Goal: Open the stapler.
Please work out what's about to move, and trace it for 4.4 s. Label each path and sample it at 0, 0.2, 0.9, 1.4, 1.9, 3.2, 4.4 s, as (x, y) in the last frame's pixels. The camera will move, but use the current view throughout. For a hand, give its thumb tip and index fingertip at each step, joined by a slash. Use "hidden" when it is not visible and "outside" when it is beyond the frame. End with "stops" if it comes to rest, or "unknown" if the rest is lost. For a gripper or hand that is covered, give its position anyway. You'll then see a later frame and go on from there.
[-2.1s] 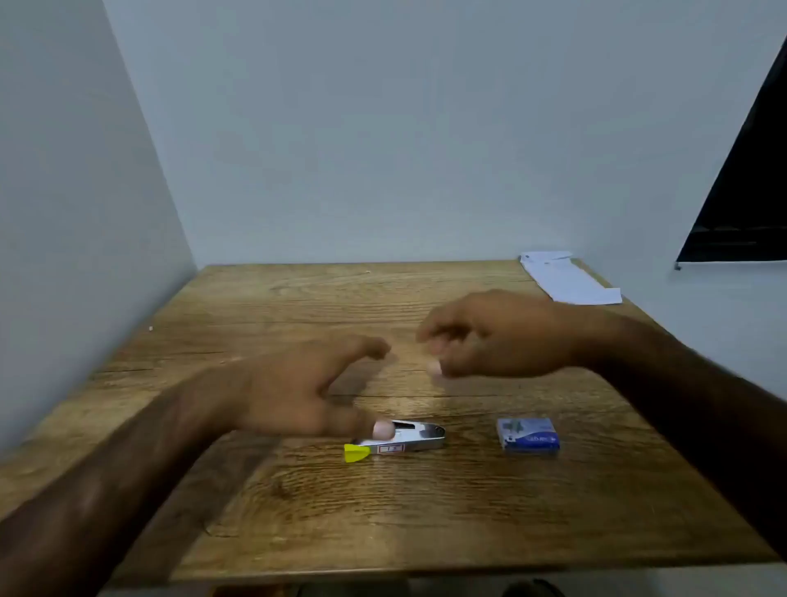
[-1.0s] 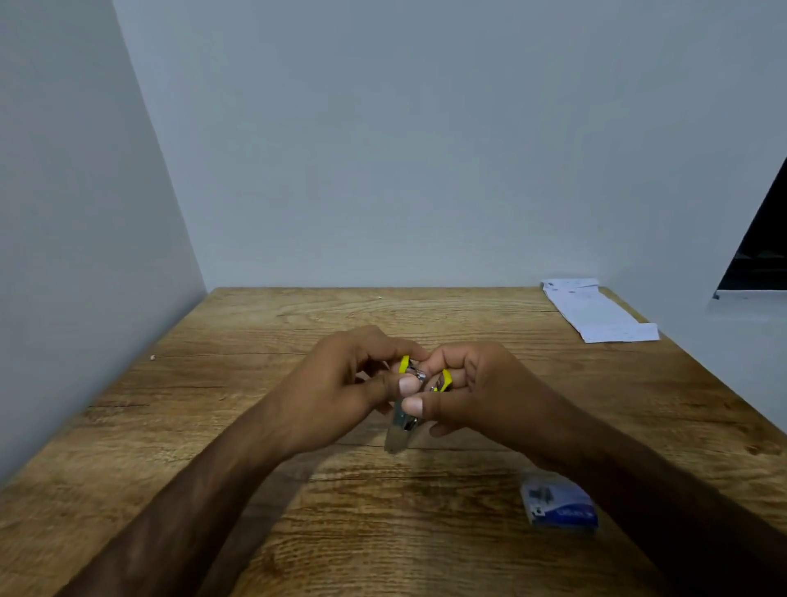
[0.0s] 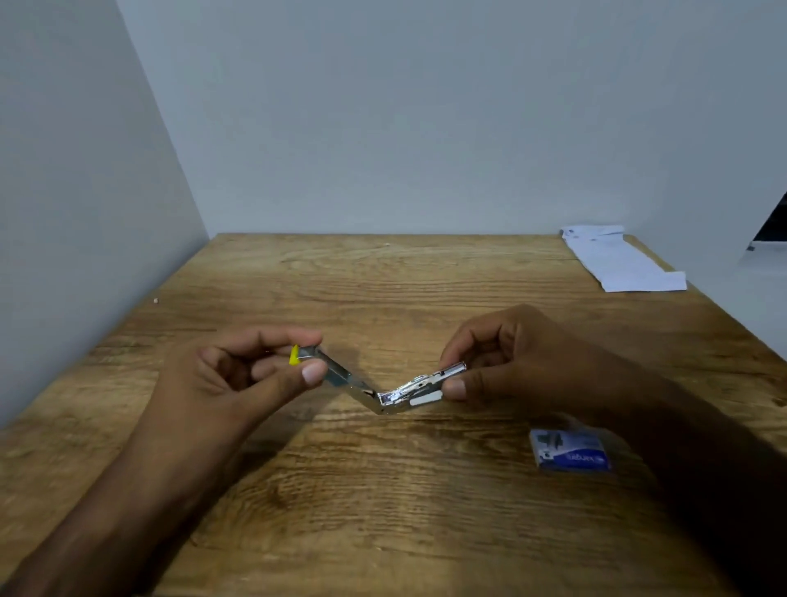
metal stapler with yellow tips: (381, 396) (371, 414) (412, 409) (426, 400) (440, 396) (400, 381) (493, 291)
left hand: (318, 375)/(316, 338) (299, 413)/(302, 373) (445, 422)/(465, 393) (445, 416)/(450, 396) (445, 413)/(426, 395) (434, 351)/(448, 369) (455, 316)/(490, 270)
right hand: (446, 392)/(443, 375) (439, 411)/(436, 394) (450, 416)/(449, 398) (454, 410)/(450, 394) (450, 408)/(450, 392) (455, 351)/(452, 324) (467, 329)/(444, 307)

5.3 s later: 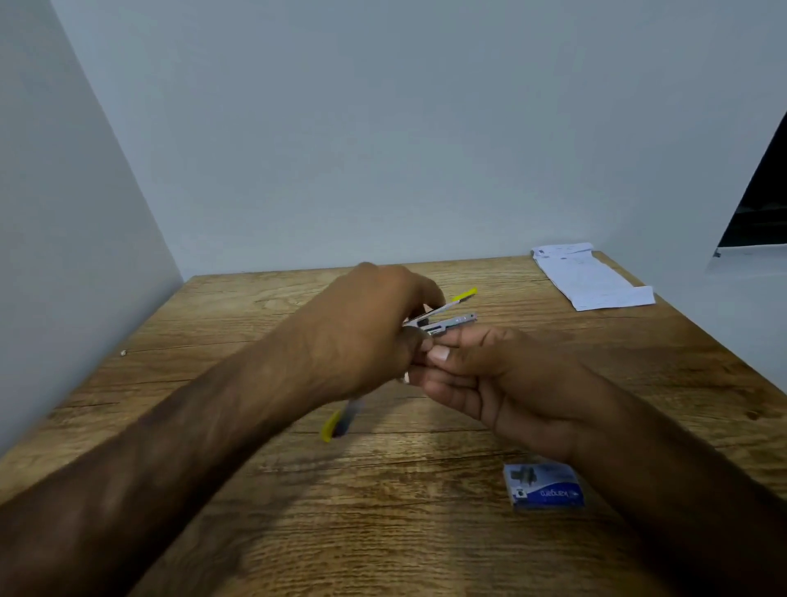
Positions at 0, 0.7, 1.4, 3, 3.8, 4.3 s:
metal stapler with yellow tips: (421, 327) (416, 327) (432, 322) (417, 332) (351, 426) (398, 436)
short strip of staples: hidden hidden hidden (438, 335) (617, 456) (676, 490)
left hand: (419, 331)/(450, 313) (401, 312)/(443, 326) (422, 311)/(460, 321) (424, 333)/(431, 321) (373, 426)/(395, 430) (385, 455)/(388, 456)
right hand: (427, 357)/(404, 352) (436, 323)/(412, 334) (450, 319)/(429, 325) (437, 342)/(420, 339) (617, 473)/(605, 451) (687, 509)/(659, 473)

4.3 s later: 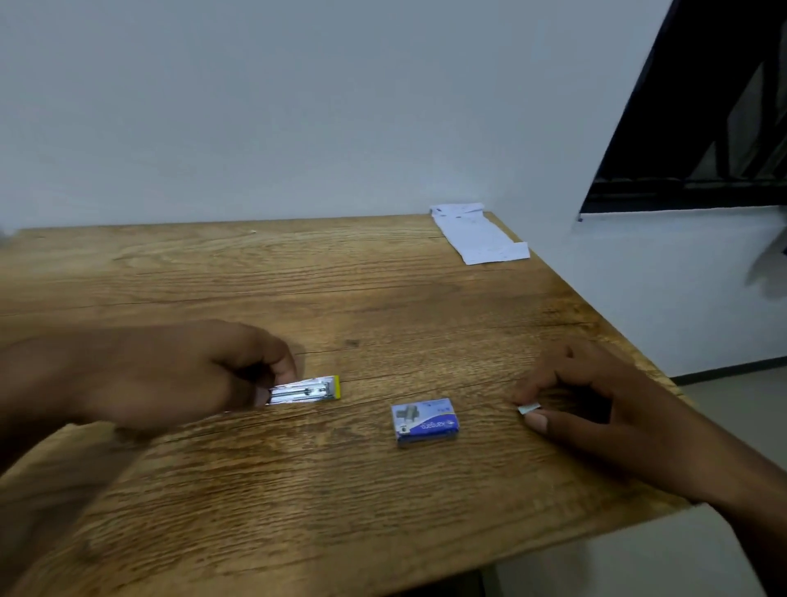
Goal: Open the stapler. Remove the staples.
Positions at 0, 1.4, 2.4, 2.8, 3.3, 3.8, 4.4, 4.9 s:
metal stapler with yellow tips: (289, 393) (243, 397) stops
small blue staple box: (425, 420) (423, 433) (417, 443) (417, 445) (430, 439) (406, 451) (397, 456) (375, 461)
left hand: (275, 413)/(279, 413) (413, 456)/(402, 420) (410, 470)/(398, 419) (403, 473)/(396, 423) (395, 482)/(384, 446) (395, 484)/(384, 441) (375, 489)/(370, 450) (376, 490)/(373, 443)
right hand: (533, 421)/(517, 396) (435, 461)/(413, 414) (436, 469)/(419, 424) (439, 466)/(422, 426) (459, 452)/(428, 418) (403, 457)/(389, 453) (386, 464)/(374, 456) (346, 456)/(344, 437)

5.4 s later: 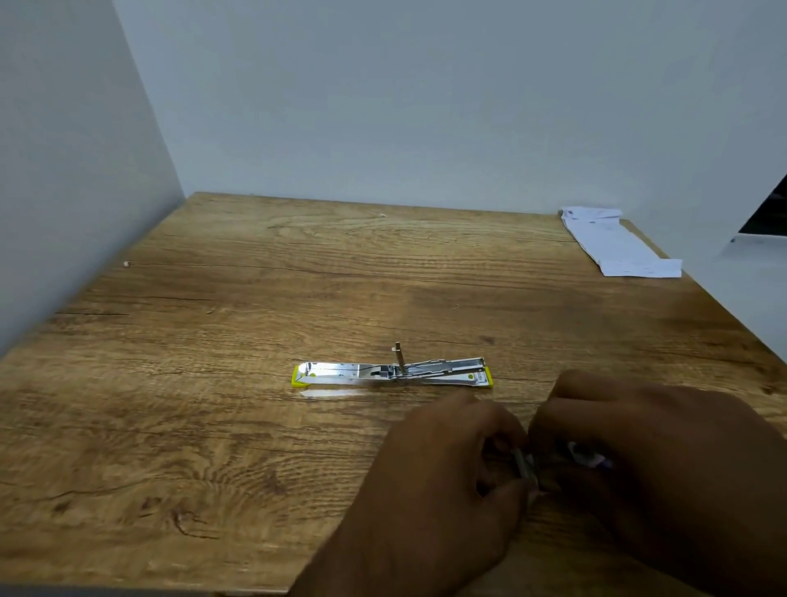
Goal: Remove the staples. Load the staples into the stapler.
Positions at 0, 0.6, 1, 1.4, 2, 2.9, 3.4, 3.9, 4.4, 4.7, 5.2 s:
metal stapler with yellow tips: (392, 372) (392, 372) (392, 372) (417, 370) (410, 375) (415, 377) (422, 375) (451, 374) (463, 376) (463, 377) (414, 372)
small blue staple box: (547, 463) (563, 467) (581, 466) stops
strip of staples: hidden (576, 428) (496, 358) (428, 360) hidden hidden hidden hidden hidden hidden hidden
left hand: (540, 498)/(540, 449) (549, 504)/(539, 445) (395, 374)/(383, 330) (426, 384)/(425, 355) (431, 383)/(425, 365) (429, 385)/(427, 365) (429, 387)/(429, 363) (443, 374)/(443, 363) (454, 374)/(455, 377) (448, 379)/(443, 377) (390, 396)/(386, 379)
right hand: (539, 496)/(514, 454) (591, 465)/(566, 426) (519, 359)/(495, 354) (435, 364)/(429, 358) (437, 370)/(427, 371) (439, 395)/(414, 378) (471, 381)/(444, 369) (477, 385)/(473, 361) (479, 384)/(467, 347) (476, 385)/(464, 346) (485, 378)/(478, 357)

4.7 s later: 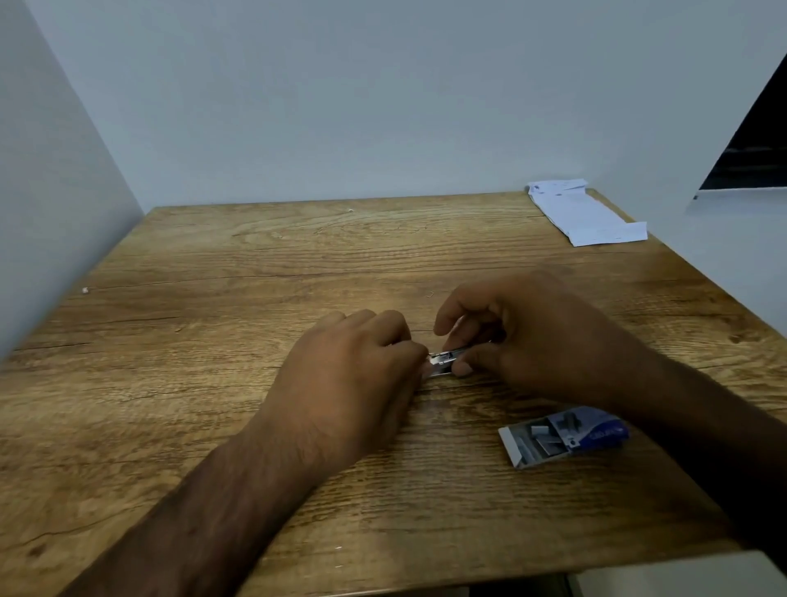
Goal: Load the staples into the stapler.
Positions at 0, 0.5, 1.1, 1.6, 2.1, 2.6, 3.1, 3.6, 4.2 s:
metal stapler with yellow tips: (440, 363) (392, 365) (394, 345) (445, 324) (434, 293) (447, 307) (454, 303) (456, 314) (444, 312)
left hand: (425, 367)/(421, 366) (369, 392)/(363, 376) (381, 341)/(374, 336) (457, 343)/(454, 328) (435, 297)/(440, 286) (445, 299)/(449, 288) (454, 320)/(461, 308) (460, 333)/(466, 324) (454, 301)/(442, 294)
right hand: (454, 370)/(438, 332) (462, 361)/(453, 341) (454, 353)/(444, 340) (454, 344)/(453, 332) (460, 293)/(454, 279) (461, 289)/(454, 265) (461, 315)/(458, 279) (463, 330)/(454, 292) (458, 293)/(450, 256)

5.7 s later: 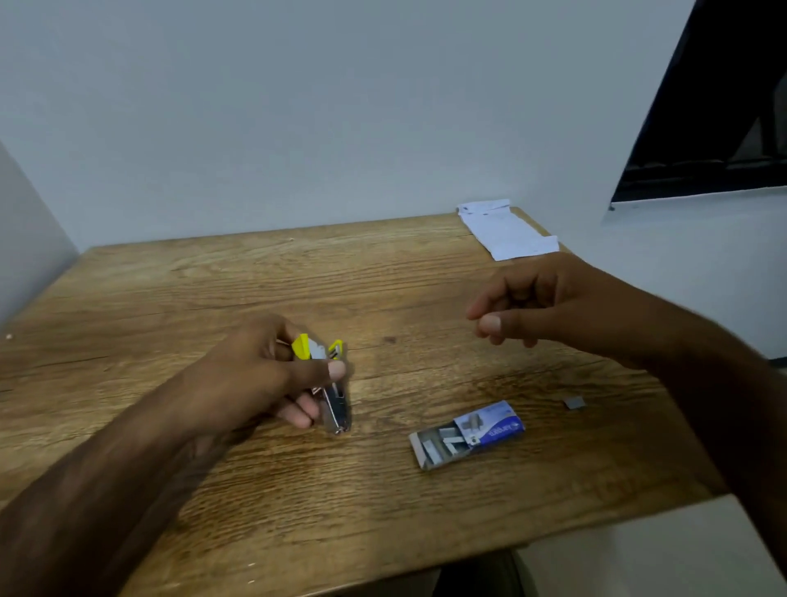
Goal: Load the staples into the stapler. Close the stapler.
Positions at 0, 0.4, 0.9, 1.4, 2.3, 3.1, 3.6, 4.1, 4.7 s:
small blue staple box: (467, 434) (467, 434) (467, 434) (467, 434) (462, 436) (480, 429) (482, 429) (480, 429) (486, 427)
short strip of staples: (574, 402) (574, 402) (577, 417) (496, 407) hidden hidden hidden hidden hidden
left hand: (354, 369)/(347, 363) (331, 393)/(317, 367) (336, 391)/(302, 376) (349, 402)/(321, 379) (440, 476)/(416, 429) (469, 454)/(449, 420) (470, 442)/(458, 414) (459, 452)/(457, 438) (462, 456)/(462, 444)
right hand: (483, 322)/(472, 313) (539, 379)/(524, 364) (599, 431)/(567, 409) (513, 426)/(484, 403) (433, 472)/(412, 433) (483, 462)/(456, 417) (480, 465)/(452, 414) (479, 466)/(451, 420) (484, 463)/(461, 416)

